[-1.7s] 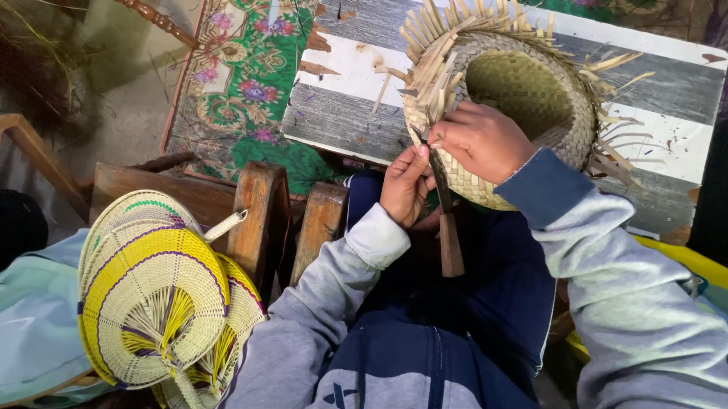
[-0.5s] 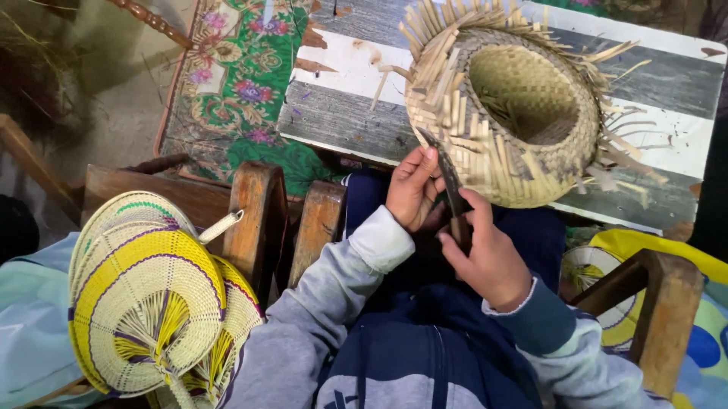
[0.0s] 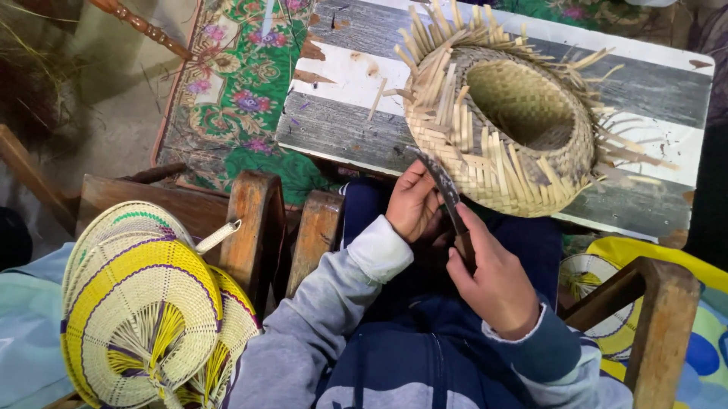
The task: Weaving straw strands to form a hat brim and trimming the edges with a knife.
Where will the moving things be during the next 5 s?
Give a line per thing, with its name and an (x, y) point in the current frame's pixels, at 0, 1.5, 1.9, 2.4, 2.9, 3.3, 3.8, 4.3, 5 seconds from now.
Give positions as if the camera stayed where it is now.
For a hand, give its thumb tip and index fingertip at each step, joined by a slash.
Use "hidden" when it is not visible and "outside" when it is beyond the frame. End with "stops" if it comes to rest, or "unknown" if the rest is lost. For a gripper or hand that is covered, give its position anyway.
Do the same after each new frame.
woven straw hat: (504, 123) (500, 120) (498, 116) (503, 117) (509, 114) (515, 112) (513, 111) (512, 120) (508, 123)
left hand: (435, 169)/(441, 165) (428, 163)/(437, 163) (421, 161)/(430, 162) (422, 154)/(434, 153) (430, 147)/(437, 143) (430, 149)/(438, 144) (428, 143)/(434, 142) (431, 147)/(438, 146) (434, 151)/(437, 154)
right hand: (453, 248)/(456, 203) (455, 233)/(459, 192) (468, 199)/(431, 201) (467, 157)/(438, 156) (447, 150)/(438, 147) (441, 147)/(444, 148) (437, 136)/(443, 137) (469, 102)/(465, 105) (583, 68)/(578, 77)

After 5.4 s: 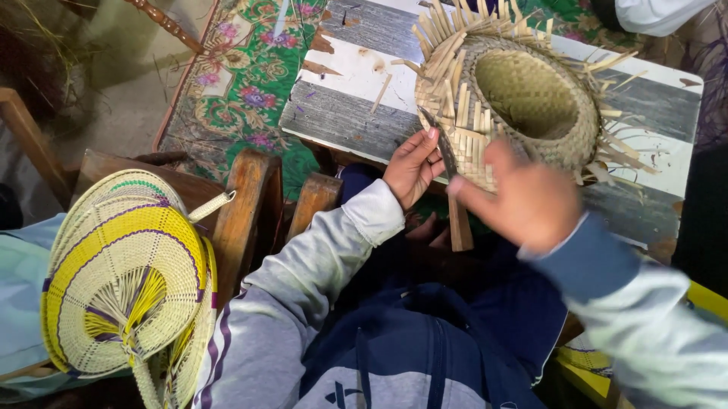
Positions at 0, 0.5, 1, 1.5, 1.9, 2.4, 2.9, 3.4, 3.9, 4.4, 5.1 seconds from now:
right hand: (454, 185)/(494, 161) (460, 207)/(466, 175) (460, 210)/(463, 175) (457, 209)/(464, 174) (457, 205)/(463, 176) (459, 203)/(469, 169) (478, 146)/(451, 143) (481, 129)/(457, 134) (464, 139)/(456, 138) (443, 129)/(439, 125) (439, 120)/(432, 114)

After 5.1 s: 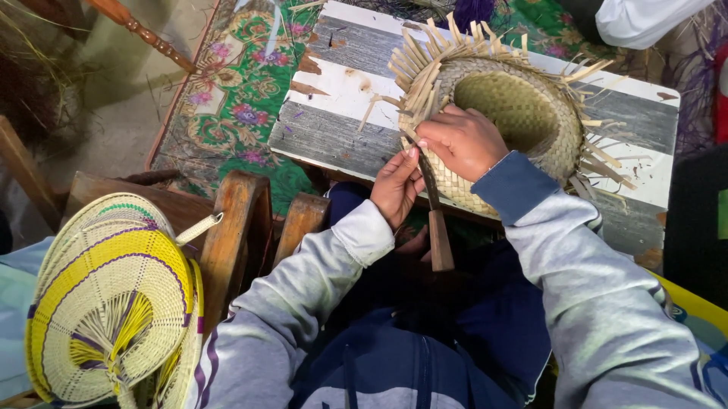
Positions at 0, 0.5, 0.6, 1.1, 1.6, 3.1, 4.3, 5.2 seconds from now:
right hand: (422, 140)/(415, 135) (423, 125)/(420, 126) (422, 114)/(423, 111) (463, 180)/(492, 156) (443, 232)/(446, 195) (439, 224)/(442, 189) (458, 162)/(450, 151) (441, 139)/(437, 146)

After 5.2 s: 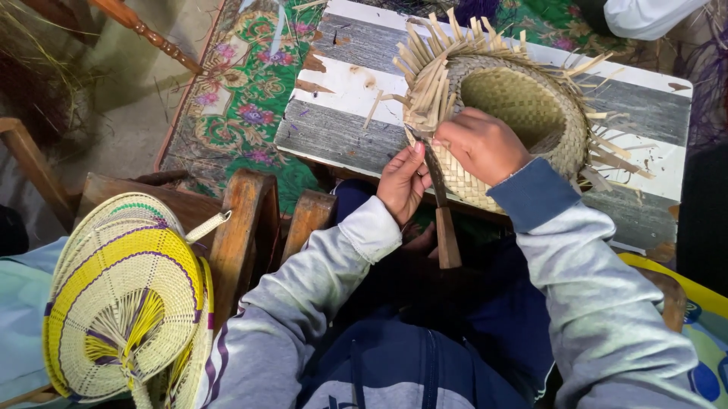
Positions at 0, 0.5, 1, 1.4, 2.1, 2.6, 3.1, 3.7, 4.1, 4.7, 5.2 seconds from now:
wooden-handled knife: (440, 200) (439, 200) (442, 203) (442, 200) (448, 199) (455, 200) (455, 198) (460, 196) (456, 195) stops
short straw offcut: hidden (416, 149) (432, 153) (532, 72) hidden hidden hidden hidden hidden hidden hidden
right hand: (446, 134)/(442, 141) (437, 133)/(437, 128) (439, 117)/(448, 114) (526, 74)/(524, 68) (446, 231)/(454, 198) (459, 238)/(462, 204) (457, 229)/(459, 199) (461, 221)/(460, 195) (460, 222)/(460, 196) (460, 202)/(463, 187) (465, 151)/(458, 154)

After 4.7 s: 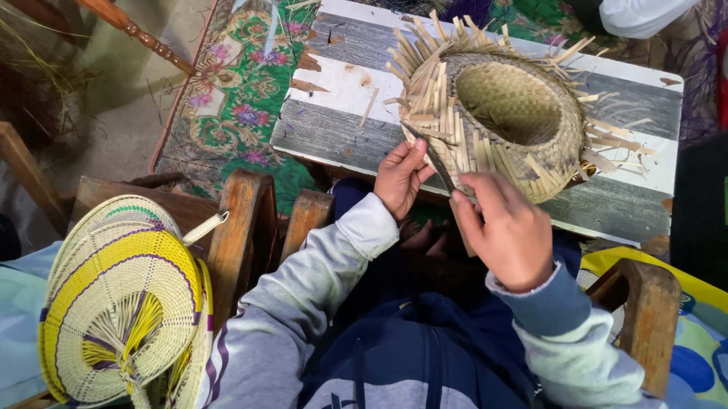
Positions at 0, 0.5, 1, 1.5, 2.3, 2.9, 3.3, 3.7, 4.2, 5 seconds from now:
wooden-handled knife: (450, 191) (448, 190) (446, 188) (444, 186) (450, 189) (464, 182) (457, 186) (459, 182) (456, 179) (450, 171)
right hand: (457, 195)/(460, 181) (461, 145)/(455, 148) (443, 144)/(449, 145) (426, 126)/(424, 126) (513, 85)/outside (463, 204)/(461, 171) (460, 204)/(455, 174) (458, 198)/(455, 167) (460, 199)/(457, 170) (454, 198)/(451, 168)

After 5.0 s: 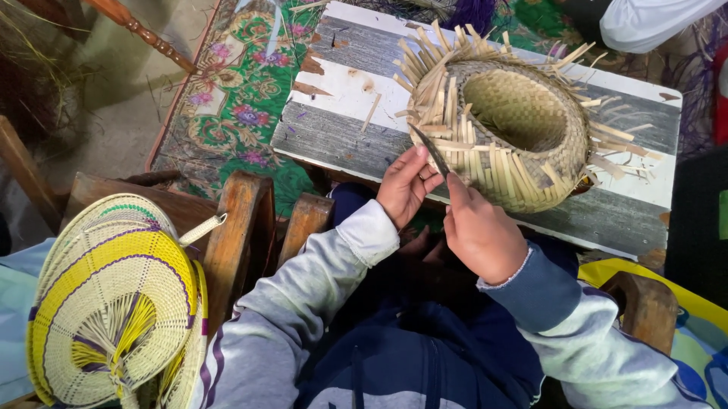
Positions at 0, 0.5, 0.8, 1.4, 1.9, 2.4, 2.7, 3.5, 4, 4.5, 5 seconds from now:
wooden-handled knife: (449, 182) (447, 187) (451, 202) (448, 197) (445, 195) (445, 194) (445, 193) (449, 199) (452, 199) (459, 201) (453, 195)
right hand: (453, 209)/(450, 178) (449, 211)/(447, 181) (450, 187)/(434, 178) (477, 140)/(444, 144) (447, 161)/(446, 149) (437, 143)/(439, 145) (432, 140)/(433, 139) (462, 100)/(454, 97) (465, 176)/(495, 154) (457, 228)/(460, 192) (450, 212)/(450, 184)

